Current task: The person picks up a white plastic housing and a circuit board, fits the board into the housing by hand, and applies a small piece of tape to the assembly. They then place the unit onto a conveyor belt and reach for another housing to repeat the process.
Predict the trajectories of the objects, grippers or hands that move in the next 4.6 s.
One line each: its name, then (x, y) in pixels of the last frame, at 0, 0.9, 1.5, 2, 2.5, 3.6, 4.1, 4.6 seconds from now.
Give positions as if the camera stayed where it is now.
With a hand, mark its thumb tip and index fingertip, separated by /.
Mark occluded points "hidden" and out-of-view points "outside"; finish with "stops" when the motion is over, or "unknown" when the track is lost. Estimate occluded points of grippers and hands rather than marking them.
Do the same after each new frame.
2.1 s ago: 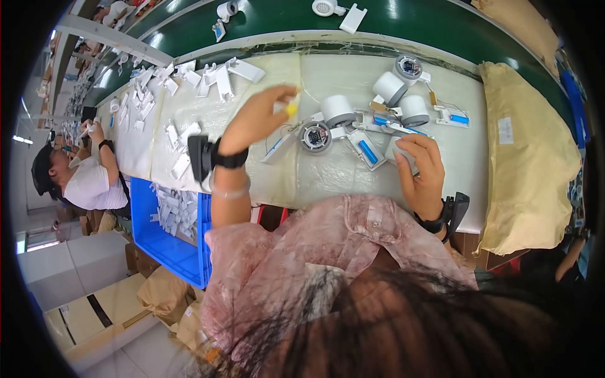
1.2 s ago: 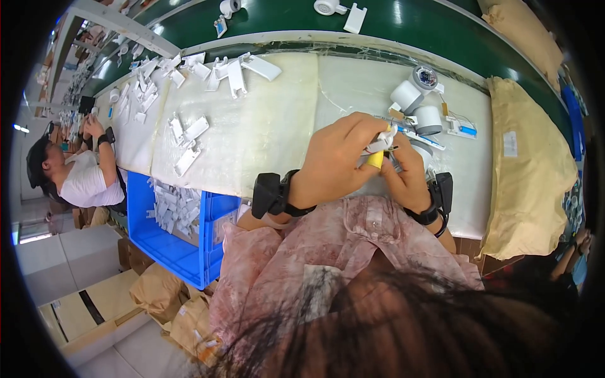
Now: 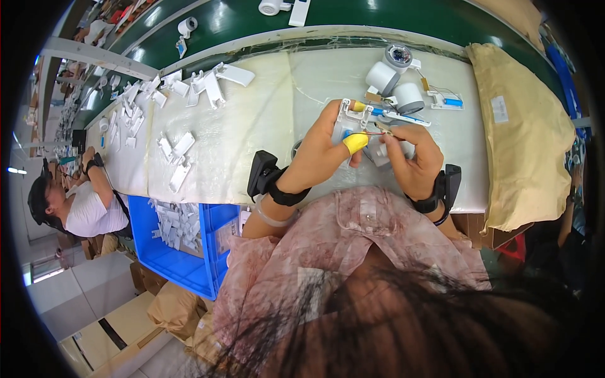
white mini fan assembly with battery housing: (354, 125) (374, 134) (377, 138) (379, 138) (378, 139) hidden hidden hidden
white mini fan assembly with battery housing: (298, 150) (298, 150) (298, 150) (298, 150) (298, 150) (310, 151) (318, 120) (320, 159)
left hand: (363, 138)/(358, 107) (366, 153)/(378, 120) (373, 157)/(379, 127) (377, 151)/(380, 128) (372, 146)/(378, 131) (329, 182)/(338, 179) (308, 142)/(309, 126) (342, 159)/(346, 139)
right hand: (390, 136)/(394, 130) (388, 146)/(392, 141) (390, 146)/(393, 141) (391, 147)/(394, 143) (386, 148)/(388, 143) (369, 155)/(351, 142) (358, 165)/(349, 157) (352, 157)/(336, 139)

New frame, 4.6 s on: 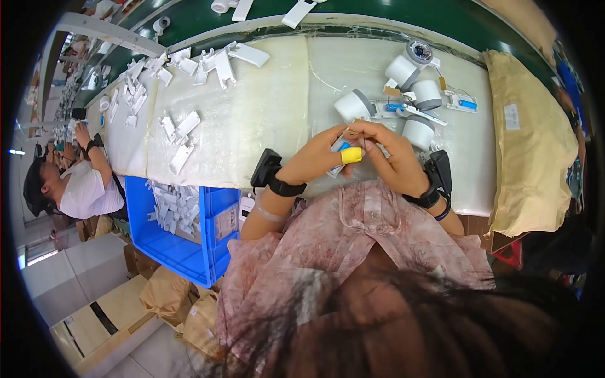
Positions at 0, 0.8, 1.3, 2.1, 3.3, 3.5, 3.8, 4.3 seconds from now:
white mini fan assembly with battery housing: (341, 146) (344, 137) (349, 116) (369, 125) (374, 129) (375, 129) (379, 132) (380, 134)
left hand: (357, 149)/(361, 129) (322, 152)/(343, 129) (348, 122)/(359, 112) (362, 143)/(375, 112) (375, 141)/(378, 124) (375, 139)/(376, 124) (376, 144)/(381, 128) (379, 144)/(382, 134)
right hand: (368, 147)/(353, 128) (365, 144)/(369, 130) (372, 145)/(368, 129) (384, 138)/(387, 132) (386, 137)/(390, 132) (384, 138)/(388, 132) (385, 143)/(388, 137) (382, 144)/(385, 140)

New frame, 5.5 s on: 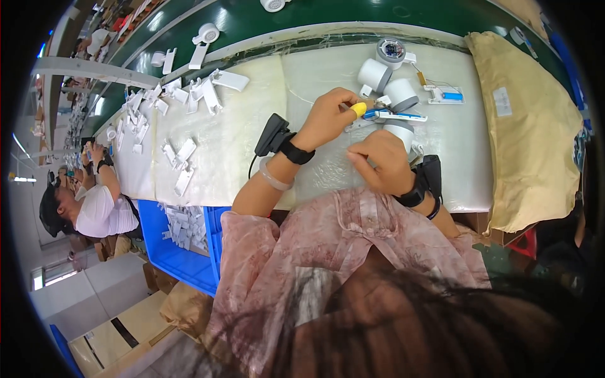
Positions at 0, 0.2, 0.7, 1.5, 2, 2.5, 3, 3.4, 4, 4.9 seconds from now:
white mini fan assembly with battery housing: (373, 98) (350, 107) (335, 142) (327, 148) (332, 106) (312, 114) (295, 128) (284, 134) (294, 141) (324, 140)
white mini fan assembly with battery housing: (400, 103) (380, 109) (363, 135) (358, 128) (355, 159) (349, 158) (338, 154) (336, 154) (352, 97) (347, 90)
left hand: (358, 109)/(359, 104) (347, 107)/(352, 103) (337, 117)/(343, 125) (337, 167)/(334, 129) (347, 122)/(345, 90) (327, 113)/(339, 100) (300, 115)/(315, 101) (284, 115)/(308, 108) (296, 122)/(323, 118) (326, 129)/(336, 118)
right hand: (353, 156)/(354, 153) (356, 149)/(359, 145) (360, 145)/(363, 119) (358, 150)/(360, 141) (372, 136)/(375, 128) (354, 159)/(363, 112) (352, 160)/(360, 142) (345, 182)/(350, 166) (372, 130)/(354, 110) (364, 142)/(358, 131)

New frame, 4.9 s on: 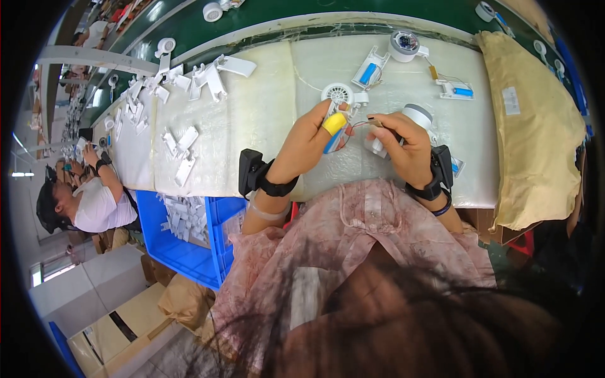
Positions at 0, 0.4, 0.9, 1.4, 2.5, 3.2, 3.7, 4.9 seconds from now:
white mini fan assembly with battery housing: (337, 129) (352, 130) (342, 123) (360, 127) (361, 129) (362, 129) (362, 131) (357, 131)
left hand: (338, 117)/(347, 107) (343, 133)/(354, 110) (345, 132)/(350, 107) (357, 145)/(366, 120) (367, 144)/(367, 122) (370, 143)/(372, 126) (368, 140)/(376, 125) (364, 141)/(371, 137)
right hand: (377, 132)/(371, 121) (362, 159)/(359, 155) (377, 131)/(378, 121) (377, 137)/(381, 132) (375, 138)/(377, 132) (376, 142)/(377, 134) (375, 142)/(376, 138) (373, 142)/(373, 138)

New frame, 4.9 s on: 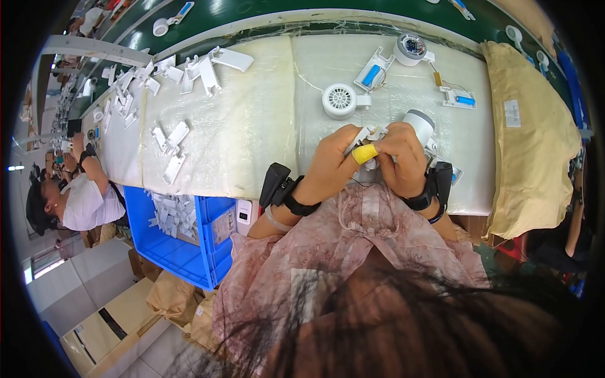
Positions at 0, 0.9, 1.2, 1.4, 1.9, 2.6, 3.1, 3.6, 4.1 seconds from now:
white mini fan assembly with battery housing: (365, 140) (365, 141) (365, 140) (368, 137) (319, 53) outside stops
white mini fan assembly with battery housing: (362, 81) (362, 81) (362, 81) (362, 81) (362, 81) (371, 104) (381, 114) (388, 109) (348, 111)
left hand: (365, 145)/(372, 141) (368, 151)/(372, 145) (368, 148)/(373, 143) (367, 144)/(373, 137) (295, 34)/(307, 26) (342, 102)/(353, 96) (378, 111)/(380, 92) (383, 123)/(389, 88) (348, 126)/(350, 93)
right hand: (374, 147)/(376, 144) (374, 150)/(377, 149) (374, 149)/(376, 147) (373, 148)/(374, 145) (380, 141)/(384, 135) (371, 143)/(373, 139) (371, 147)/(374, 142) (376, 141)/(382, 120) (379, 155)/(366, 151)

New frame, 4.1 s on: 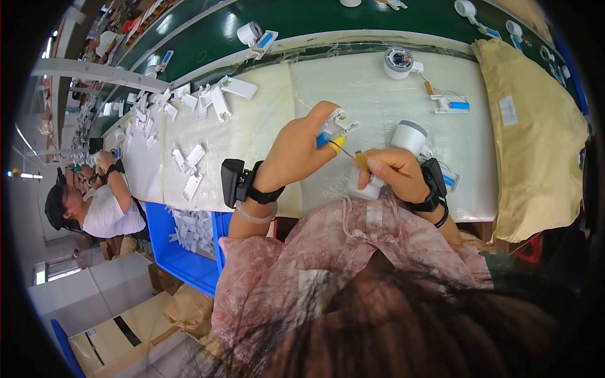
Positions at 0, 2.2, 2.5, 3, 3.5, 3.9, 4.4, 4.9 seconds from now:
white mini fan assembly with battery housing: (336, 130) (360, 150) (358, 151) (359, 150) (358, 150) (361, 151) (363, 149) (366, 149)
left hand: (339, 144)/(337, 114) (352, 167)/(363, 144) (352, 167)/(363, 145) (358, 158)/(365, 142) (361, 157)/(364, 146) (360, 155)/(367, 142) (364, 156)/(367, 144) (366, 160)/(364, 146)
right hand: (369, 169)/(358, 166) (375, 158)/(375, 152) stops

